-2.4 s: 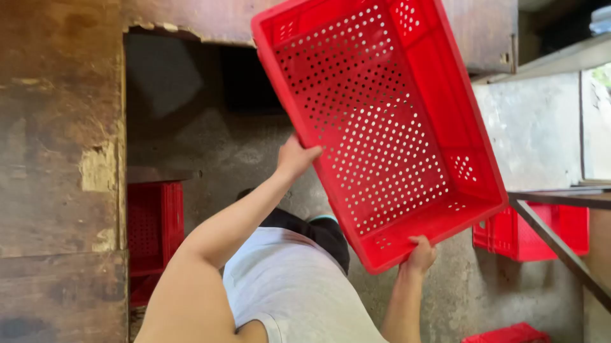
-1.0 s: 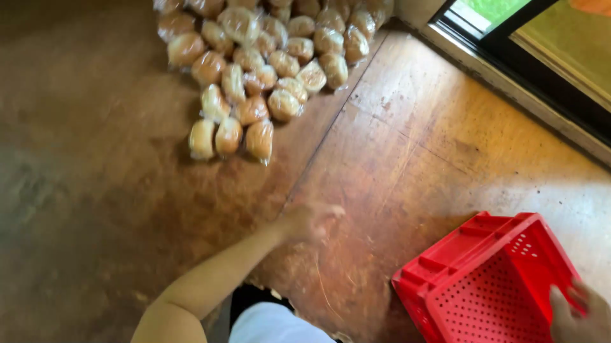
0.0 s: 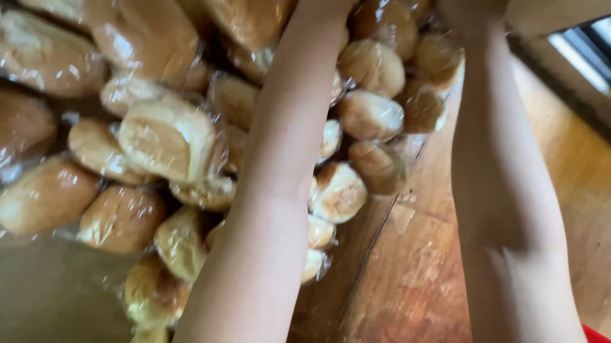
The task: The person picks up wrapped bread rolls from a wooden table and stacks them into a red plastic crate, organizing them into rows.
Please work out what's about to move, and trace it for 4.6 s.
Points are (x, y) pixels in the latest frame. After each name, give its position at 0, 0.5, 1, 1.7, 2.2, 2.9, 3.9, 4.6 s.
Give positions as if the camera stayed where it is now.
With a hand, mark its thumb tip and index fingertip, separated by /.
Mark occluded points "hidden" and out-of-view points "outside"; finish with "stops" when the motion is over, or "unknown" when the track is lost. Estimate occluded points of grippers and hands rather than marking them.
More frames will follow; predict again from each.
row of four wrapped bread rolls: hidden (381, 276) outside outside outside outside outside outside
wrapped bread roll: hidden (330, 294) outside outside stops
wrapped bread roll: hidden (328, 260) outside outside stops
wrapped bread roll: hidden (337, 226) outside (340, 340) stops
wrapped bread roll with pale rim: (338, 191) (296, 310) outside outside stops
round wrapped bread roll: hidden (352, 197) (361, 320) (356, 312) (351, 306) stops
large creased wrapped bread roll: hidden (369, 163) (376, 291) (382, 275) stops
wrapped bread roll: hidden (335, 144) (347, 273) (337, 265) stops

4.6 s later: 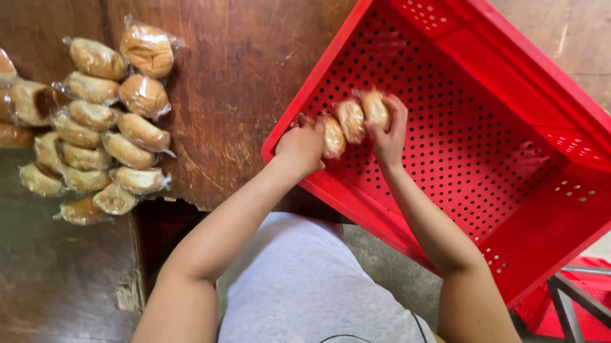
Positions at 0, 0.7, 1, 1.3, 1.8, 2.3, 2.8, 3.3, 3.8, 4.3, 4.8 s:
row of four wrapped bread rolls: (344, 122) (305, 107) (275, 115) stops
wrapped bread roll: (139, 180) (139, 180) (139, 180) (139, 180) (139, 180) (119, 187) (177, 203) (239, 255) (350, 133) (333, 54) (300, 64)
wrapped bread roll: (129, 151) (129, 151) (129, 151) (129, 151) (98, 155) (126, 162) (163, 178) (230, 169) (230, 169) (230, 169) (240, 171)
wrapped bread roll: (144, 131) (144, 131) (144, 131) (144, 131) (117, 131) (132, 138) (138, 155) (174, 153) (245, 193) (301, 152) (332, 29)
left hand: (319, 164)/(317, 117) (291, 168)/(281, 149) (219, 194)/(212, 179) (176, 211)/(174, 196) (53, 179)/(45, 162) (104, 157)/(104, 136) (137, 183)/(131, 149) (187, 172)/(169, 135) (249, 210)/(244, 177) (301, 157)/(305, 120) (315, 94)/(316, 79)
right hand: (370, 124)/(383, 104) (346, 131)/(348, 131) (348, 93)/(365, 78) (367, 90)/(378, 69) (91, 174)/(88, 137) (117, 199)/(129, 170) (190, 210)/(191, 187) (281, 219)/(246, 202) (385, 125)/(376, 104) (356, 40)/(353, 33) (350, 42)/(353, 29)

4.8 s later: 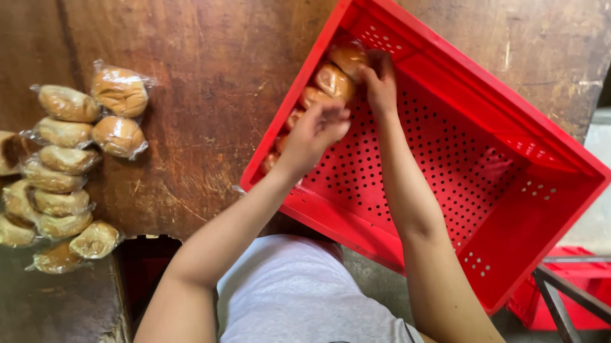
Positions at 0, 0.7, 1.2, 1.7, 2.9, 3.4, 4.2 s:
wrapped bread roll: (261, 198) (268, 196) (350, 180) (334, 176) stops
wrapped bread roll: (350, 59) (356, 74) stops
row of five wrapped bread rolls: (59, 181) (59, 181) (59, 181) (59, 181) (78, 175) (85, 164) (101, 146)
left hand: (338, 124)/(337, 108) (270, 215)/(257, 185) (279, 234)/(277, 192) (215, 226)/(211, 204) (68, 225)/(81, 174) (82, 178)/(59, 132) (90, 165)/(74, 114)
right hand: (365, 68)/(367, 55) (331, 130)/(331, 117) (342, 200)/(350, 171) (359, 194)/(361, 181) (129, 181)/(104, 144) (147, 184)/(135, 172) (153, 169)/(163, 139)

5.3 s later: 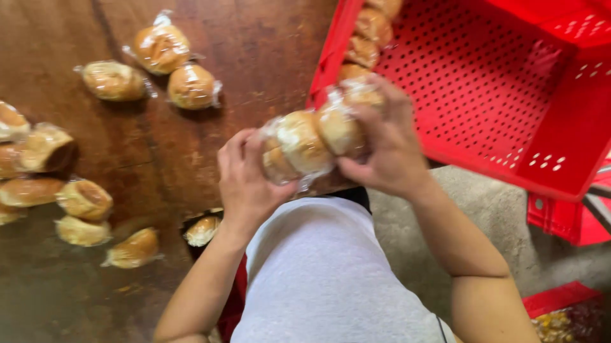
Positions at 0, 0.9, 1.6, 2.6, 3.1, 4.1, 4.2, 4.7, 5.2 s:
row of five wrapped bread rolls: (320, 135) (405, 36) (440, 46) stops
wrapped bread roll with pale rim: (202, 231) (202, 231) (202, 231) (202, 231) (264, 272) (245, 320) (245, 288) (183, 211) (212, 175)
wrapped golden bread roll: (134, 249) (134, 249) (134, 249) (134, 249) (134, 249) (134, 249) (134, 249) (153, 246) (194, 213)
pale wrapped bread roll: (83, 231) (83, 231) (83, 231) (83, 231) (83, 231) (83, 231) (83, 231) (110, 223) (178, 147)
wrapped bread roll: (85, 199) (85, 199) (85, 199) (85, 199) (85, 199) (85, 199) (85, 199) (112, 197) (148, 135)
left hand: (295, 177)/(266, 132) (405, 91)/(407, 77) (382, 198)/(380, 188) (283, 278)/(268, 276) (266, 267)/(253, 267) (255, 321)/(239, 304) (238, 312)/(212, 292) (92, 275)/(57, 272) outside
right hand: (342, 156)/(350, 108) outside (505, 86)/(517, 70) (316, 155)/(313, 138) (354, 212)/(355, 206) (294, 229)/(292, 226) (259, 256)/(257, 242) (185, 213)/(190, 191) (192, 114)/(198, 98)

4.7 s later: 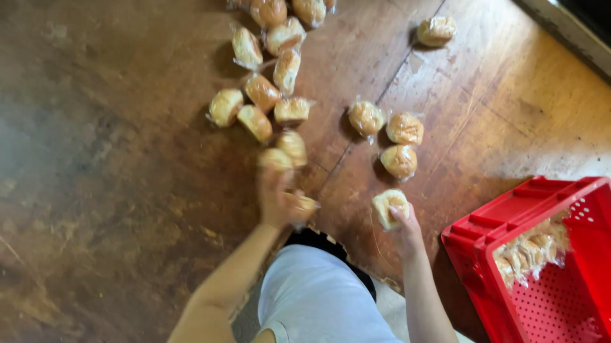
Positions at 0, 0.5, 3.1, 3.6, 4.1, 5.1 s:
wrapped bread roll with pale rim: (390, 209) (418, 204) hidden hidden hidden hidden
wrapped golden bread roll: (301, 207) (352, 212) hidden hidden hidden hidden
pale wrapped bread roll: (275, 162) (398, 169) hidden hidden hidden hidden
wrapped bread roll: (292, 148) (376, 144) hidden hidden hidden hidden
heap of wrapped bread rolls: hidden outside outside (288, 0) (300, 27) (278, 29)
left hand: (300, 193)/(287, 168) (200, 81)/(185, 71) outside unknown
right hand: (394, 211)/(395, 200) (471, 172)/(474, 167) outside outside outside (408, 231)/(398, 218)

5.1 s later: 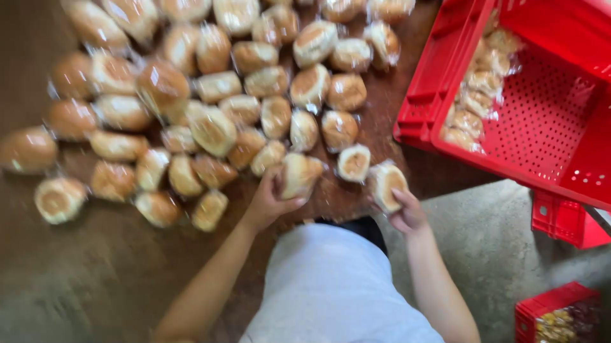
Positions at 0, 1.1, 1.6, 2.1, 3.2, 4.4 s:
pair of wrapped bread rolls: (388, 187) (350, 209) (377, 192) (381, 190) (459, 161) (464, 166)
pale wrapped bread roll: (353, 163) (353, 163) (353, 176) (346, 136) (363, 124) hidden
round wrapped bread roll: (339, 130) (339, 130) (339, 130) (345, 121) (355, 121) hidden
wrapped golden bread roll: (299, 175) (284, 165) stops
left hand: (304, 200)/(292, 169) (341, 206)/(343, 183) (345, 179)/(330, 159) (324, 134)/(335, 124) (337, 128)/(301, 127) (496, 152)/(502, 126)
right hand: (396, 192)/(382, 180) (355, 227)/(342, 206) (365, 204)/(378, 186) (364, 204)/(378, 189) (456, 167)/(456, 148) (478, 126)/(478, 116)

